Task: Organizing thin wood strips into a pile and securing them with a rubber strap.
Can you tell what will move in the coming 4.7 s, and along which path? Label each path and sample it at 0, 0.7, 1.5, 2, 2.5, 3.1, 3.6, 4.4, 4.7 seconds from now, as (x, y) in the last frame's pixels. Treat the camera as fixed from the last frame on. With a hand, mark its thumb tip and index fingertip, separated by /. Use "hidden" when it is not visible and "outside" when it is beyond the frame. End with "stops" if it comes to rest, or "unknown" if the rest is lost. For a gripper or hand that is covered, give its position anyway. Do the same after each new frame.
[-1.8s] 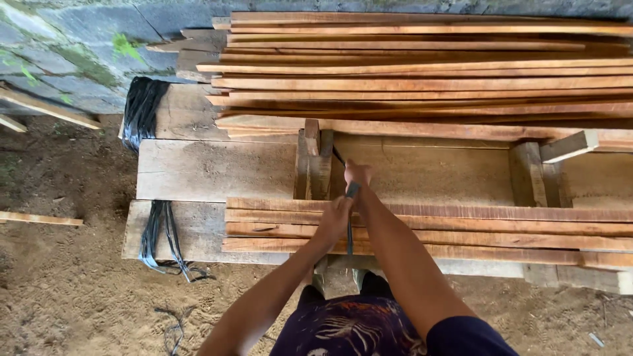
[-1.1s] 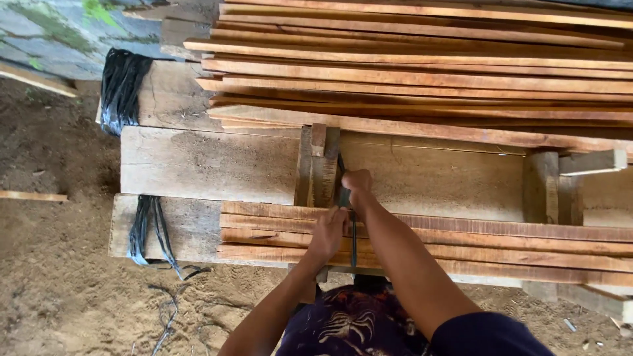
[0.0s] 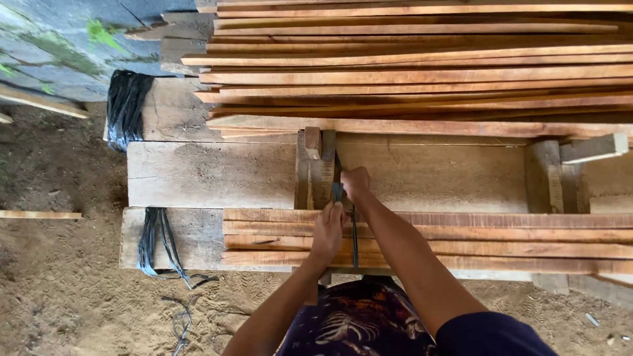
black rubber strap: (345, 202) (347, 208) (356, 218) (352, 220) (357, 226) (354, 227) (361, 233) (351, 257) (351, 251)
left hand: (338, 199)/(344, 220) (342, 202)/(349, 221) (354, 223)/(361, 240) (352, 219)/(354, 237) (357, 232)/(356, 248) (349, 230)/(354, 250) (357, 228)/(357, 249) (345, 209)/(347, 224) (349, 231)/(347, 231)
right hand: (343, 169)/(348, 178) (351, 169)/(353, 181) (348, 183)/(350, 191) (357, 176)/(357, 190) (356, 177)/(355, 193) (351, 189)/(354, 201) (371, 181)/(373, 195) (367, 274)/(362, 256) (364, 267)/(359, 241)

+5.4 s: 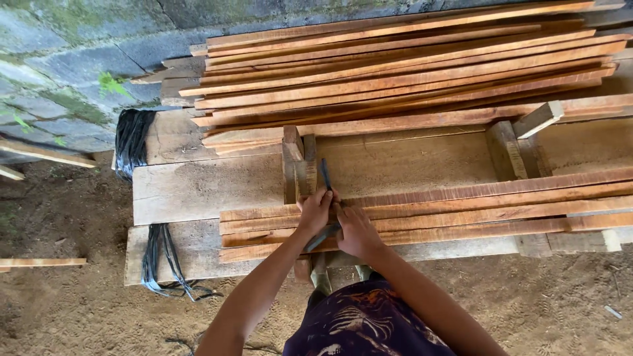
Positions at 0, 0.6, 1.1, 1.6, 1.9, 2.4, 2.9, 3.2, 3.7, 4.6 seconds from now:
black rubber strap: (331, 210) (340, 200) (336, 194) (337, 199) (338, 199) (338, 199) (338, 196) (337, 198) stops
left hand: (331, 191)/(338, 196) (341, 199)/(339, 193) (339, 199)/(336, 193) (338, 198)/(338, 197) (337, 203)/(340, 198) stops
right hand: (343, 230)/(337, 207) (350, 190)/(348, 166) (337, 186)/(343, 162) (342, 208)/(336, 194) (343, 205)/(338, 192) (344, 202)/(338, 194) (342, 197)/(341, 190) (346, 197)/(337, 190) (340, 198)/(335, 192) (334, 195)/(344, 201)

